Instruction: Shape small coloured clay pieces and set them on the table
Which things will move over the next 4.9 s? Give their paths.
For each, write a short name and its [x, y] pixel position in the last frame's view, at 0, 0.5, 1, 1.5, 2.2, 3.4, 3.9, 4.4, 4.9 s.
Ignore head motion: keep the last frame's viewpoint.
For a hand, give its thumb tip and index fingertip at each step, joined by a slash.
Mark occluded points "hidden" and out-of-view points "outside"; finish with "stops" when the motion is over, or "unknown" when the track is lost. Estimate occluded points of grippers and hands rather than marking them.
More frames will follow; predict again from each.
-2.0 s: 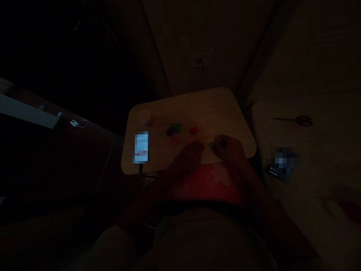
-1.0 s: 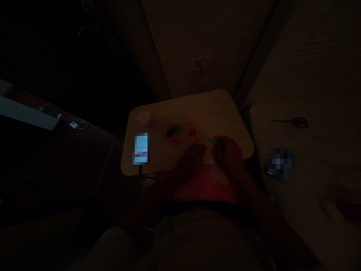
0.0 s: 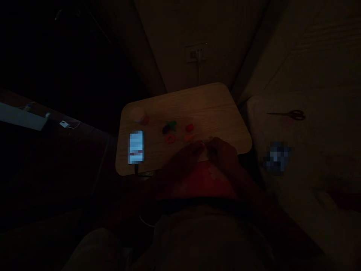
small teal sculpting tool: [206, 143] [207, 143] [206, 145] [211, 143] [205, 145] [205, 146] [204, 145] [214, 139] [211, 139]
right hand: [209, 148]/[205, 147] [208, 146]/[206, 146] [209, 149]/[205, 151] [214, 148]/[211, 148] [209, 148]/[207, 149] [208, 150]/[205, 152] [207, 147]/[205, 149] [218, 143]/[217, 144] [215, 142]/[214, 142]

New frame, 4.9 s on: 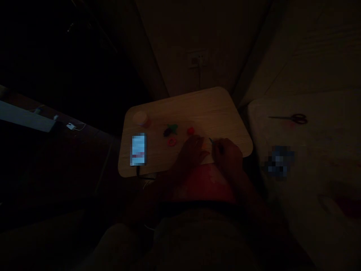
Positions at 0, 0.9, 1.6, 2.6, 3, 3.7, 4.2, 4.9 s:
small teal sculpting tool: [212, 142] [206, 150] [204, 152] [206, 147] [205, 146] [211, 143] [208, 145] [207, 145]
left hand: [207, 152]/[205, 140] [197, 158]/[207, 150] [198, 158]/[207, 148] [196, 158]/[206, 147] [196, 158]/[206, 146] [203, 147]/[207, 144] [199, 152]/[208, 145] [198, 154]/[208, 146]
right hand: [216, 145]/[215, 145] [208, 152]/[205, 154] [208, 152]/[204, 154] [210, 150]/[206, 152] [208, 151]/[206, 152] [214, 149]/[211, 149] [210, 149]/[207, 151] [210, 149]/[207, 149]

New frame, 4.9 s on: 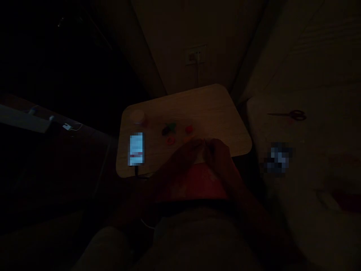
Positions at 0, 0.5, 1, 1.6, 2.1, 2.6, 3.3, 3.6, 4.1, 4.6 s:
small teal sculpting tool: [205, 144] [203, 147] [211, 138] [206, 143] [205, 145] [207, 142] [205, 146] [207, 143] [209, 141] [210, 140]
left hand: [197, 153]/[206, 144] [197, 153]/[207, 145] [196, 155]/[203, 146] [197, 158]/[203, 144] [196, 159]/[204, 146] [196, 159]/[203, 144] [197, 158]/[206, 147] [197, 157]/[207, 146] [200, 153]/[208, 146] [202, 144]/[202, 144]

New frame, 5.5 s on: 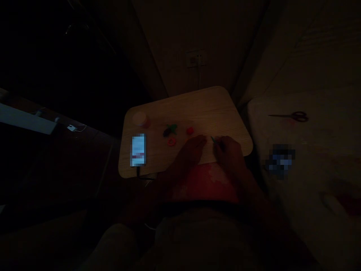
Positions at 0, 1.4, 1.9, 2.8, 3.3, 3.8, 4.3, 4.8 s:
left hand: [201, 147]/[208, 141] [199, 153]/[210, 144] [199, 153]/[208, 145] [198, 153]/[206, 144] [205, 143]/[207, 141] [201, 150]/[208, 144] [201, 154]/[210, 146] [198, 154]/[209, 147]
right hand: [216, 145]/[215, 145] [212, 147]/[210, 149] [212, 146]/[210, 149] [212, 145]/[211, 145] [216, 145]/[216, 147] [216, 148]/[214, 149] [212, 150]/[209, 149] [210, 149]/[208, 151]

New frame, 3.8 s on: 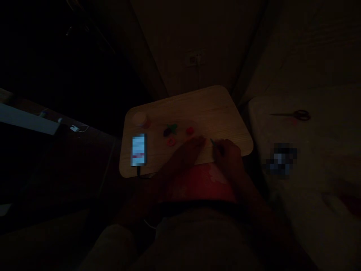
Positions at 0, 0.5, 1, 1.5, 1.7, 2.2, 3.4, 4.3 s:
small teal sculpting tool: [213, 142] [209, 143] [208, 145] [212, 143] [212, 144] [207, 148] [210, 145] [211, 138]
right hand: [215, 148]/[214, 149] [212, 150]/[209, 149] [210, 149]/[207, 151] [216, 149]/[213, 150] [215, 149]/[213, 150] [210, 152]/[205, 154] [212, 150]/[210, 151] [217, 142]/[214, 141]

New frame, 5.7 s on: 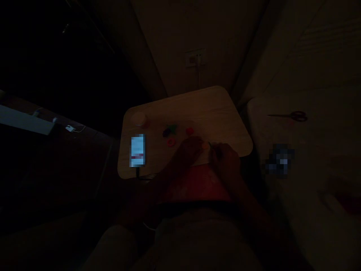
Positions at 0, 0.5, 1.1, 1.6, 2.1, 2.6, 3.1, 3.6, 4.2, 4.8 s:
small teal sculpting tool: [210, 145] [209, 146] [209, 145] [207, 147] [208, 145] [214, 143] [210, 143] [208, 145] [208, 145] [212, 133]
right hand: [213, 150]/[212, 150] [212, 150]/[210, 152] [211, 149]/[209, 151] [210, 150]/[210, 154] [209, 149]/[209, 154] [218, 148]/[217, 151] [213, 148]/[210, 150] [211, 149]/[210, 152] [211, 149]/[208, 150] [217, 134]/[215, 132]

